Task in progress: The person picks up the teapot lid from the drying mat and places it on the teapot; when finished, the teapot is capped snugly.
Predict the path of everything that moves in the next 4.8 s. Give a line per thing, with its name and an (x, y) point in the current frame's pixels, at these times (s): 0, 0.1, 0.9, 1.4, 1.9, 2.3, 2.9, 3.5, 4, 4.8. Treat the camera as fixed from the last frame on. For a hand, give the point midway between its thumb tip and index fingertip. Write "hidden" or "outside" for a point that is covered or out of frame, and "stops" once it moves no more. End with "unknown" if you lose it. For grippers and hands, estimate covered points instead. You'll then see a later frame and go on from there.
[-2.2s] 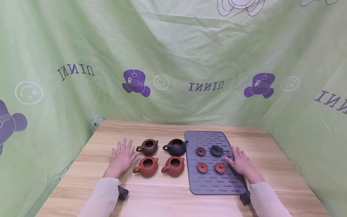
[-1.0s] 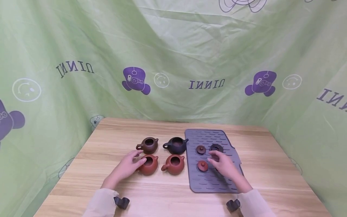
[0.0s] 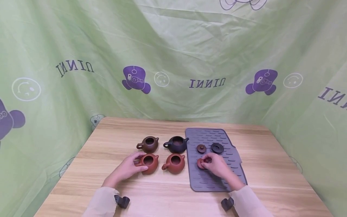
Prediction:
red clay teapot lid: (202, 163) (201, 162) (176, 152) (158, 153) (150, 157) (148, 159) stops
left hand: (147, 162) (147, 162) (147, 162) (147, 162) (147, 162) (147, 162) (148, 159) (161, 155) (171, 161) (173, 163)
right hand: (203, 164) (201, 162) (177, 152) (158, 153) (149, 157) (147, 159) (155, 154) (185, 149) (208, 155) (221, 166)

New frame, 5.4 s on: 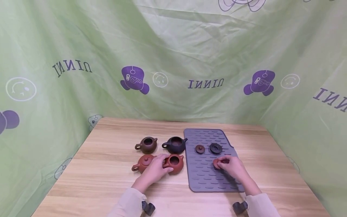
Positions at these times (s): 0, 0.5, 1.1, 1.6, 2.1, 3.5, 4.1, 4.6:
red clay teapot lid: (217, 163) (207, 159) (183, 157) (174, 160) stops
brown teapot lid: (200, 149) (200, 149) (200, 149) (200, 149) (200, 149) (199, 148) (194, 143) (177, 135)
left hand: (172, 163) (172, 164) (172, 164) (172, 164) (172, 164) (142, 143) stops
right hand: (219, 164) (208, 160) (184, 156) (175, 159) (174, 160) (200, 149) (194, 143) (176, 135)

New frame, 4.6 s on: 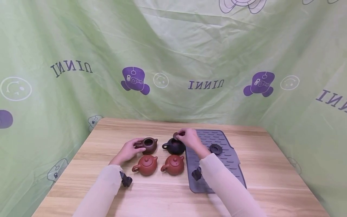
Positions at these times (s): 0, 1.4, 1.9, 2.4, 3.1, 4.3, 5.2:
brown teapot lid: (177, 136) (148, 141) stops
black teapot lid: (216, 149) (216, 149) (216, 149) (216, 149) (216, 149) (205, 144) (178, 141)
left hand: (144, 145) (144, 145) (146, 141) (162, 139) (173, 144) stops
right hand: (177, 136) (147, 141) (159, 135) (188, 137) (216, 143) (206, 143) (179, 140)

